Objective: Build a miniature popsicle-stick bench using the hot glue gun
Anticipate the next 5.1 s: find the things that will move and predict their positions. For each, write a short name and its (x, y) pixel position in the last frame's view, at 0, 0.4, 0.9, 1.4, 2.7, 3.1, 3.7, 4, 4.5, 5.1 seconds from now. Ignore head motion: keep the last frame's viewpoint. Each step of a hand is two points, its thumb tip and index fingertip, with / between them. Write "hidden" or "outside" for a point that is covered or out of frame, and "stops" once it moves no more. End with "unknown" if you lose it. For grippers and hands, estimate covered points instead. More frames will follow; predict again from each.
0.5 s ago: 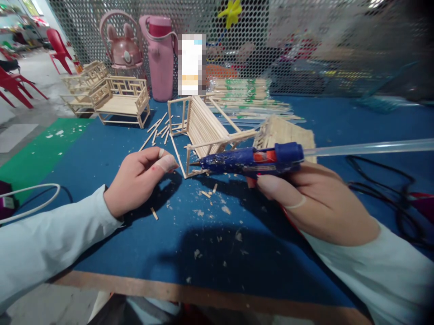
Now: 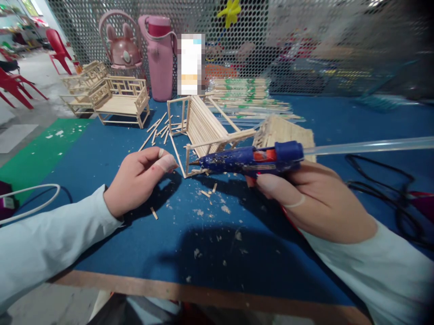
blue hot glue gun: (261, 159) (270, 157) (261, 160) (260, 159) (315, 161) (305, 145) (296, 131) stops
left hand: (173, 157)/(175, 171) (173, 158)/(175, 171) (176, 155)/(176, 171) (174, 156)/(175, 173) (173, 153)/(172, 172) (174, 158)/(171, 182) (191, 179)/(181, 198) (191, 178)/(184, 196) (177, 164)/(184, 162) (181, 174)/(192, 164)
right hand: (255, 173)/(257, 192) (260, 170)/(263, 192) (255, 175)/(234, 164) (255, 172)/(264, 198) (302, 182)/(276, 176) unknown

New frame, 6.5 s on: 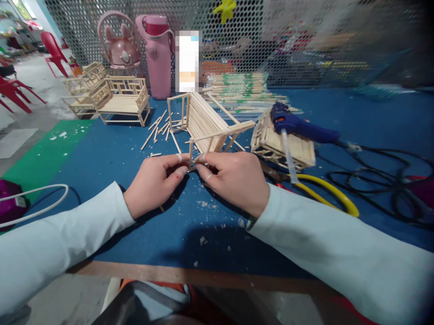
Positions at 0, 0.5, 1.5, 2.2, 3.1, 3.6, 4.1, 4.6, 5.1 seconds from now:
left hand: (185, 169)/(198, 161) (185, 169)/(196, 164) (193, 166)/(200, 163) (194, 166)/(198, 166) (194, 170)/(195, 166) (193, 167)/(199, 163) (189, 169)/(191, 149) (188, 169)/(190, 147) (160, 147)/(161, 127)
right hand: (199, 164)/(198, 168) (204, 167)/(200, 168) (198, 165)/(198, 166) (200, 166)/(197, 168) (215, 172)/(206, 168) (201, 165)/(200, 167) (200, 166)/(198, 167) (204, 167)/(202, 171) (210, 199)/(236, 216)

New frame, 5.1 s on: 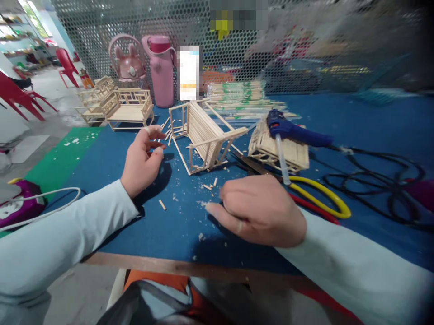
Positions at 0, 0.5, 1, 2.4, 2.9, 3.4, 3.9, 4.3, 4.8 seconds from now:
unfinished wooden stick bench: (205, 135) (205, 135) (205, 135) (217, 131) (204, 126) (209, 132) (211, 136) stops
left hand: (163, 151)/(164, 133) (167, 120)/(170, 128) (170, 140)/(175, 134) (190, 155)/(181, 140) (181, 143)/(175, 138) (192, 164)/(186, 152) (192, 150)/(183, 135) (197, 146)/(186, 134) (191, 148)/(187, 135)
right hand: (207, 197)/(232, 213) (218, 168)/(225, 180) (217, 160)/(226, 173) (241, 116)/(233, 94) (221, 105)/(216, 86) (217, 114)/(206, 99) (218, 120)/(205, 104) stops

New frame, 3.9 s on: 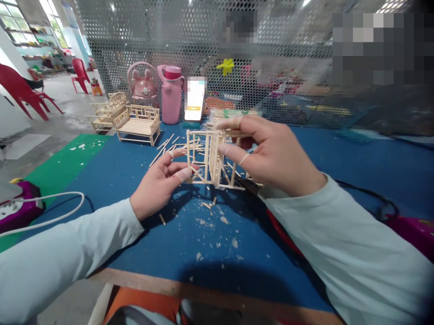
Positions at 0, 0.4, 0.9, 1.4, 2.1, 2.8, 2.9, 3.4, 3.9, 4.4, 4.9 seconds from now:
unfinished wooden stick bench: (214, 159) (212, 159) (213, 159) (213, 158) (211, 158) (213, 154) (213, 153) (212, 153) (204, 142) (209, 146) (209, 146)
left hand: (196, 170)/(187, 154) (201, 166)/(191, 153) (195, 167)/(192, 154) (196, 165)/(193, 157) (197, 164)/(197, 158) (185, 163)/(178, 161) (187, 163)/(180, 164) (180, 165)/(180, 159) (161, 135)/(170, 151) (165, 147)/(205, 183) (161, 154)/(237, 200)
right hand: (221, 146)/(211, 131) (219, 146)/(210, 132) (220, 146)/(210, 132) (221, 145)/(209, 132) (218, 144)/(207, 132) (220, 140)/(212, 127) (219, 140)/(213, 128) (219, 140)/(213, 128) (210, 152)/(204, 143) (207, 179)/(205, 154) (215, 189)/(197, 185)

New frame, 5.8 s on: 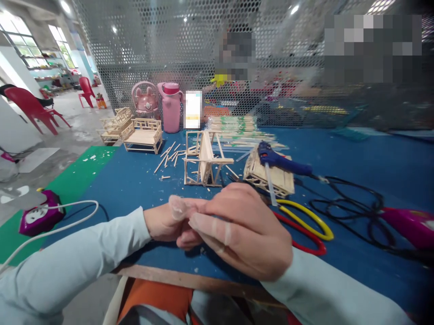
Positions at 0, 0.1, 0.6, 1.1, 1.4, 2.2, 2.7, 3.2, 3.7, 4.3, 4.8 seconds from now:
short wooden stick piece: (214, 201) (214, 201) (214, 201) (214, 201) (214, 201) (214, 201) (214, 201) (214, 201) (214, 201) (214, 201) (208, 194)
left hand: (187, 198)/(206, 229) (175, 190)/(204, 228) (186, 188)/(190, 240) (203, 192)/(205, 215) (197, 181)/(191, 205) (205, 187)/(204, 191) (176, 167)/(165, 215) (196, 187)/(174, 246) (188, 167)/(174, 191) (185, 190)/(187, 182) (175, 168)/(180, 158)
right hand: (196, 224)/(189, 223) (198, 228)/(190, 227) (192, 223)/(185, 221) (195, 227)/(188, 226) (227, 189)/(227, 172) (222, 179)/(216, 168) (208, 191)/(201, 183) (190, 196)/(188, 189) (213, 179)/(211, 164) (263, 194)/(256, 186) (208, 201)/(210, 208)

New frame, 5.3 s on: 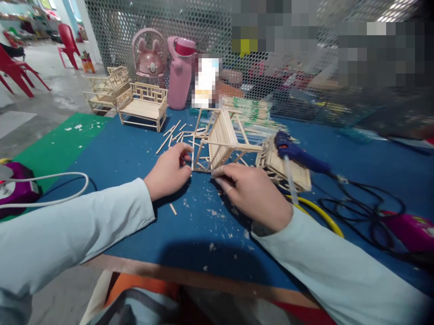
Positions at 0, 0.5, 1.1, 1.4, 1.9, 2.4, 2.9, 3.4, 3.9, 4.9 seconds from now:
unfinished wooden stick bench: (221, 140) (221, 140) (221, 140) (221, 140) (223, 140) (219, 135) (233, 141) (226, 144) (226, 148) (226, 148)
short wooden stick piece: (213, 177) (222, 177) (229, 192) stops
left hand: (186, 167)/(195, 155) (193, 157)/(202, 149) (221, 187)/(204, 195) (198, 168)/(192, 161) (193, 170)/(192, 172) (190, 173)/(190, 170) (207, 162)/(202, 145) (209, 158)/(213, 151) (216, 164)/(216, 157) (220, 166)/(220, 159)
right hand: (219, 178)/(213, 183) (229, 177)/(228, 150) (253, 169)/(253, 145) (264, 155)/(250, 146) (239, 152)/(232, 151) (216, 150)/(208, 155) (268, 129)/(273, 124) (267, 138)/(269, 135) (258, 154)/(253, 148) (261, 154)/(249, 153)

